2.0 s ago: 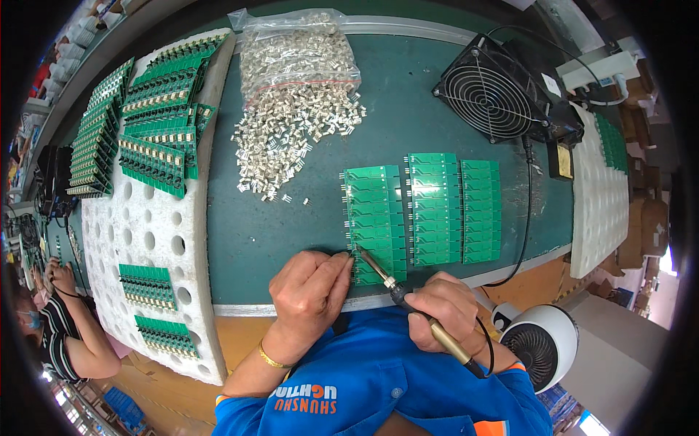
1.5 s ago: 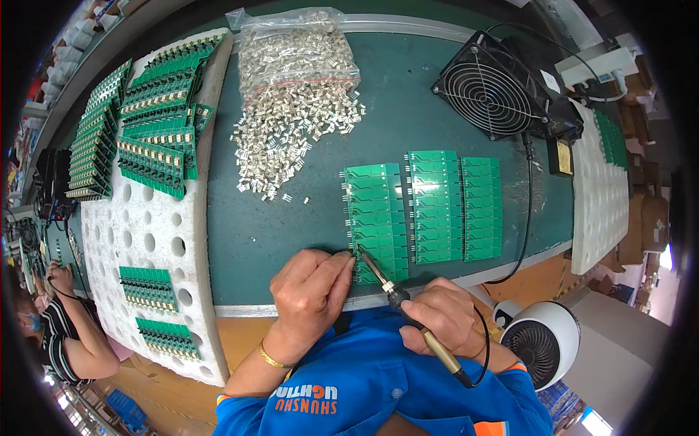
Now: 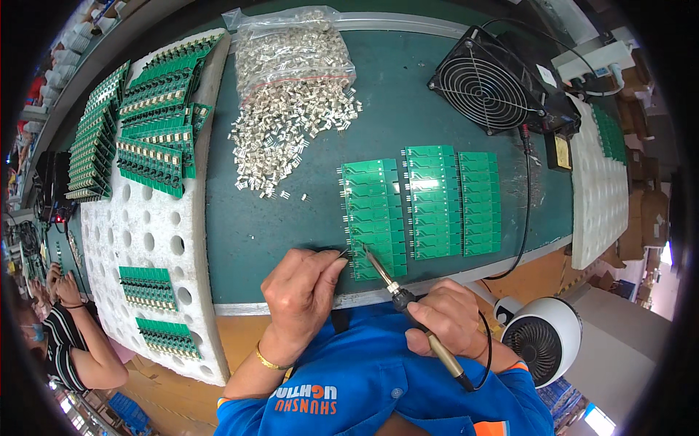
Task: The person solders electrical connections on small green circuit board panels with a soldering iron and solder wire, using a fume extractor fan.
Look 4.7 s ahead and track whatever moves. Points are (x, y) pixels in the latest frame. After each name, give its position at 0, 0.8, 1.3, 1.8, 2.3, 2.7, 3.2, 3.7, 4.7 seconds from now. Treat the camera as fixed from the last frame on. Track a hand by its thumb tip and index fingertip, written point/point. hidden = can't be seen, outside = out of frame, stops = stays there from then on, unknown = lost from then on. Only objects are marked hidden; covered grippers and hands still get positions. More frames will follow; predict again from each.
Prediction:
left hand: (338, 260)/(334, 254) (336, 268)/(332, 264) (336, 268)/(334, 265) (338, 267)/(336, 265) (340, 267)/(340, 265) stops
right hand: (395, 334)/(408, 305) (406, 314)/(414, 298) (404, 311)/(412, 296) (406, 309)/(411, 296) (406, 309)/(412, 296) (406, 309)/(412, 298) (399, 319)/(408, 303) (386, 333)/(403, 310) (389, 338)/(403, 312)

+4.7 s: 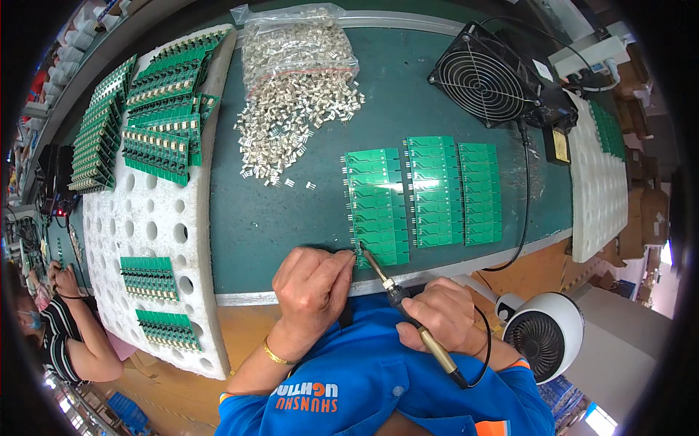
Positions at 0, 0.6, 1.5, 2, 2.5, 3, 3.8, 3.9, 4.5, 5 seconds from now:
soldering iron with gold and black handle: (412, 314) (421, 313) (423, 311) (424, 308) (426, 307) (426, 307) (419, 314) (418, 314) (415, 318) (411, 322)
right hand: (392, 327)/(406, 300) (402, 321)/(414, 302) (407, 307)/(415, 297) (410, 305)/(416, 297) (411, 304)/(419, 294) (414, 304)/(419, 293) (397, 333)/(413, 300) (398, 333)/(412, 301) (391, 332)/(409, 305) (386, 336)/(407, 309)

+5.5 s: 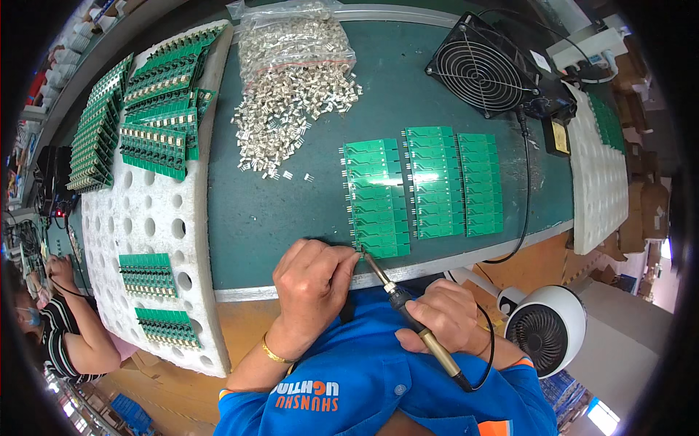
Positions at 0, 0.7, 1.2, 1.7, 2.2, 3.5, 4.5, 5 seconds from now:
soldering iron with gold and black handle: (413, 317) (430, 313) (429, 314) (427, 314) (425, 313) (425, 312) (420, 318) (416, 322)
thin piece of solder wire: (359, 252) (333, 264) (348, 264) (347, 266) (349, 264) (354, 262) stops
left hand: (351, 255)/(348, 256) (334, 268)/(325, 269) (340, 273)/(336, 270) (340, 271)/(338, 272) (340, 270)/(339, 272) (347, 268)/(346, 271) stops
right hand: (389, 338)/(409, 303) (408, 332)/(423, 304) (408, 324)/(422, 301) (408, 318)/(419, 301) (407, 316)/(418, 300) (410, 310)/(419, 299) (398, 327)/(413, 307) (391, 338)/(411, 309)

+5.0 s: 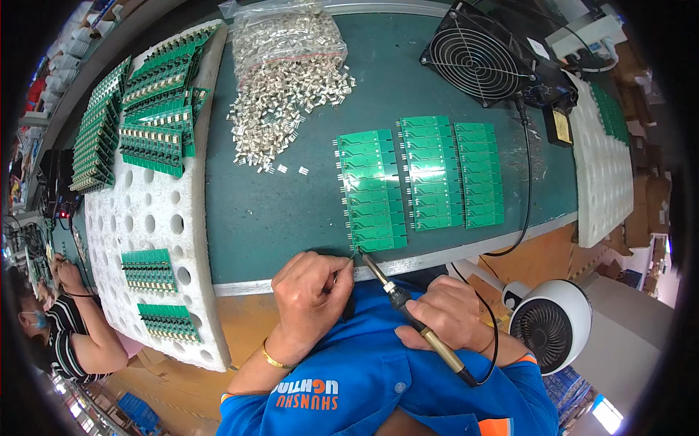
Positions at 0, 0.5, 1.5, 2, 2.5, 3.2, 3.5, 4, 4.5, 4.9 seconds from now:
soldering iron with gold and black handle: (414, 316) (413, 318) (424, 316) (424, 271) (421, 254) (414, 248) (413, 244) (416, 240) (419, 239) (411, 238)
thin piece of solder wire: (353, 257) (353, 258) (345, 253) (323, 238) (315, 229) (296, 195) (303, 191) (317, 191) (323, 186) (322, 181)
left hand: (347, 263)/(343, 267) (348, 264)/(344, 268) (340, 259)/(334, 264) (316, 242)/(312, 247) (318, 219)/(317, 218) (293, 193)/(315, 192) (304, 185)/(319, 179) (318, 187)/(328, 177) (336, 190)/(332, 175) (342, 191)/(329, 173)
right hand: (389, 333)/(409, 302) (387, 332)/(407, 308) (401, 331)/(417, 305) (400, 323)/(406, 287) (405, 265)/(396, 261) (405, 257)/(396, 253) (406, 257)/(396, 251) (407, 253)/(398, 245) (406, 253)/(401, 244) (406, 255)/(395, 245)

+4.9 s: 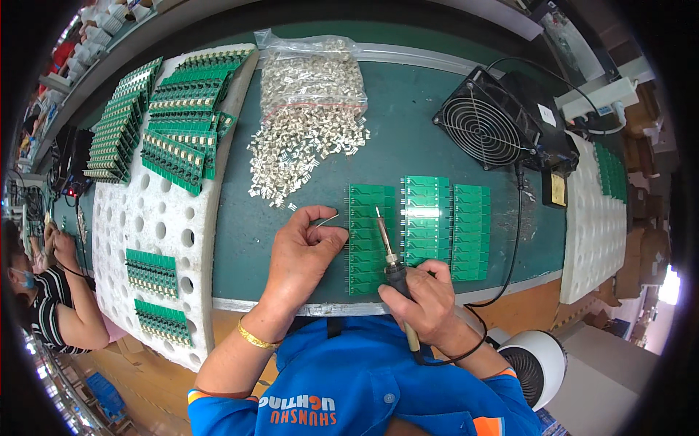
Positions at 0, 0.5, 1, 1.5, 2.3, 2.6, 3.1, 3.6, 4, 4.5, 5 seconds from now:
soldering iron with gold and black handle: (399, 283) (396, 285) (415, 286) (413, 292) (366, 241) (350, 227) (345, 225) (371, 229) (371, 232) (371, 236) (432, 281)
thin piece of solder wire: (325, 220) (322, 220) (324, 220) (329, 237) (327, 237) (328, 238) (328, 240) (328, 240) (329, 242) (324, 244) (323, 244)
left hand: (343, 233)/(333, 214) (343, 235)/(332, 212) (343, 236)/(331, 213) (342, 234)/(329, 234) (343, 230)/(330, 226) (346, 232)/(330, 227) (347, 233)/(330, 225) (348, 233)/(332, 226) (347, 238)/(343, 236) stops
right hand: (392, 298)/(383, 288) (390, 297)/(382, 289) (390, 313)/(398, 292) (395, 310)/(397, 283) (352, 260)/(341, 242) (341, 242)/(329, 231) (341, 239)/(328, 228) (364, 240)/(353, 223) (364, 243)/(353, 228) (364, 247)/(354, 231) (432, 323)/(428, 265)

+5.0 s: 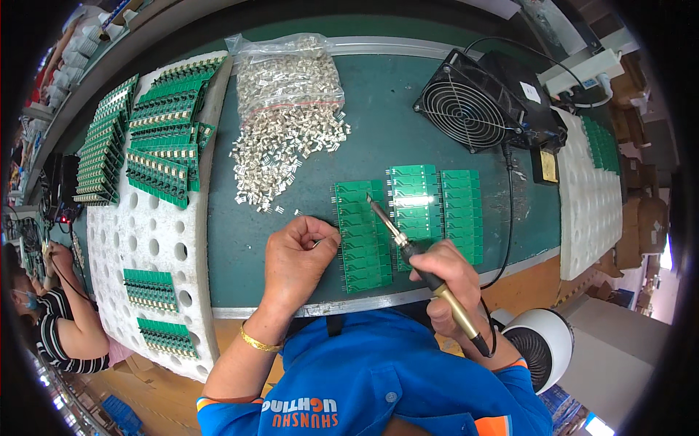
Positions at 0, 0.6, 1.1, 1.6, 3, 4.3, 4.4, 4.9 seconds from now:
soldering iron with gold and black handle: (426, 272) (409, 291) (405, 292) (404, 292) (398, 304) (402, 304) stops
right hand: (430, 315)/(421, 256) (398, 304)/(396, 281) (392, 304)/(390, 282) (390, 303)/(391, 282) (379, 324)/(385, 290) (384, 326)/(390, 295) (384, 325)/(390, 294) (388, 322)/(393, 290)

